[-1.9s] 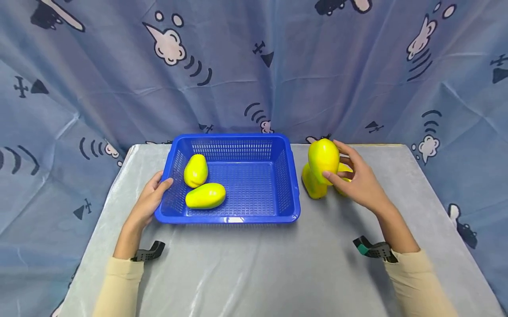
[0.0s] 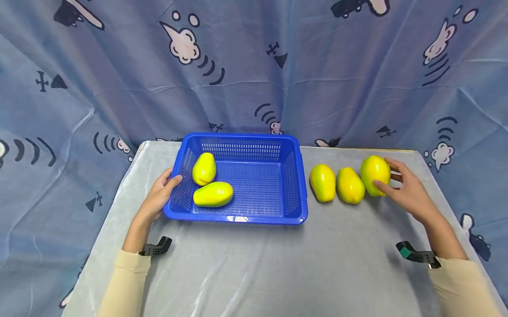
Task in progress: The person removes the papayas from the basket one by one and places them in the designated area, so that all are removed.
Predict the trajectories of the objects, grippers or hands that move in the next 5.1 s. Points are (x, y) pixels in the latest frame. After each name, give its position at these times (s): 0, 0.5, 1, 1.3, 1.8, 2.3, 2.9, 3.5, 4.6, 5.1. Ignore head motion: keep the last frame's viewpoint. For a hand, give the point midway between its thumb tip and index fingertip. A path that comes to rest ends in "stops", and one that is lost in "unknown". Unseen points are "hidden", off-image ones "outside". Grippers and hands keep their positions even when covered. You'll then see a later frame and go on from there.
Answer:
yellow-green papaya: (375, 175) (370, 180) stops
right hand: (386, 169) (381, 173) (380, 177) (381, 178) (382, 176) (384, 170) (369, 168) (340, 171) (273, 175) (253, 181)

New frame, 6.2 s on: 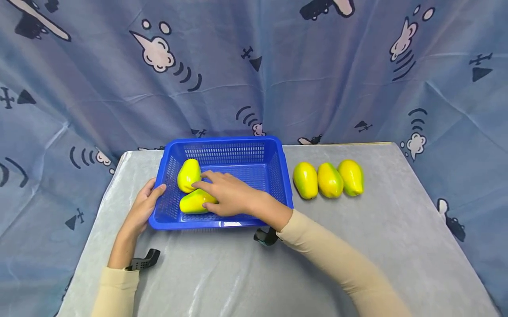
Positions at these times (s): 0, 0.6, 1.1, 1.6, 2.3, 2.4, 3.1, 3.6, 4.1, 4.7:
yellow-green papaya: (198, 202) (198, 202) (198, 202) (198, 203) (197, 203) (197, 204) (198, 206) (206, 199) (220, 189) (233, 181)
right hand: (206, 195) (204, 197) (203, 199) (200, 201) (198, 205) (197, 207) (201, 206) (210, 199) (224, 190) (238, 180)

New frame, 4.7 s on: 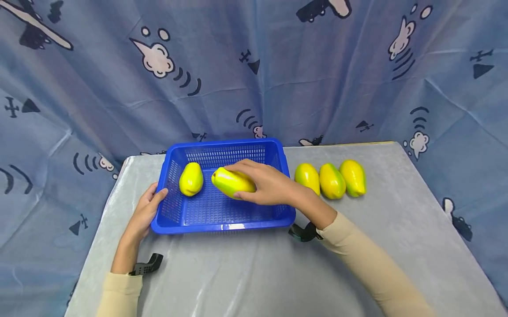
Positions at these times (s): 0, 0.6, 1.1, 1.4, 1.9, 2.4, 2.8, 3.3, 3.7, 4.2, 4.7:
yellow-green papaya: (233, 183) (244, 180) (259, 176) (270, 176) (298, 174) (310, 175) (322, 173) (335, 173) (346, 169) (356, 170) (370, 168)
right hand: (238, 182) (251, 178) (266, 172) (279, 171) (309, 169) (323, 170) (335, 168) (349, 167) (359, 164) (370, 166) (385, 164)

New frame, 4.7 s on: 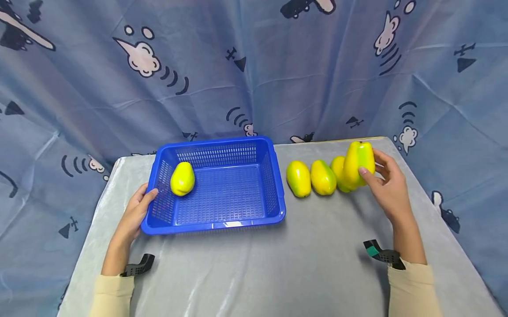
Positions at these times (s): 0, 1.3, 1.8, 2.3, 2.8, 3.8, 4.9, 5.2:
yellow-green papaya: (359, 164) (371, 174) (369, 175) (369, 175) (368, 172) stops
right hand: (373, 159) (384, 168) (381, 169) (381, 169) (383, 168) (365, 165) (309, 161) (293, 160)

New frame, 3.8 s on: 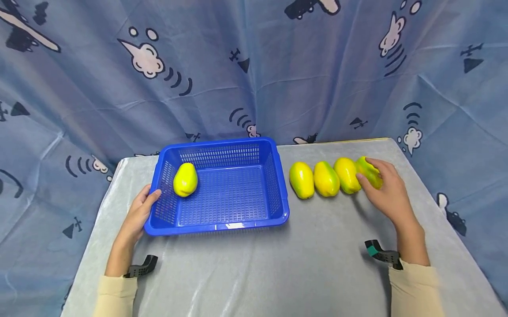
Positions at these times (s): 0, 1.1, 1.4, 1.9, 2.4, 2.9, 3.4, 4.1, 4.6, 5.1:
right hand: (370, 167) (313, 163) (297, 162) (274, 162) (260, 156) (245, 159) (223, 164) (206, 170) (201, 170) (196, 172)

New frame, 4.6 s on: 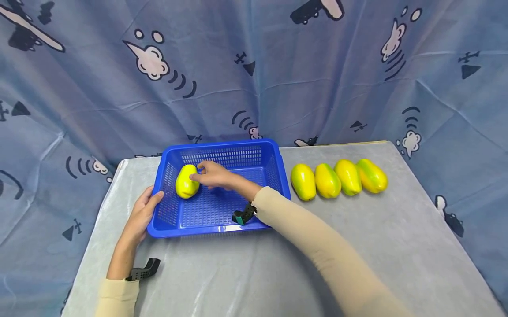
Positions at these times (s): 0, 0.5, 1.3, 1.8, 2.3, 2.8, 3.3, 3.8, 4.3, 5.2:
yellow-green papaya: (187, 181) (187, 182) (188, 182) (191, 183) (198, 178) (206, 172) (220, 174) (238, 176) (250, 180) (285, 181)
right hand: (203, 171) (199, 174) (196, 174) (198, 174) (205, 171) (216, 165) (230, 166) (247, 166) (260, 171) (298, 173)

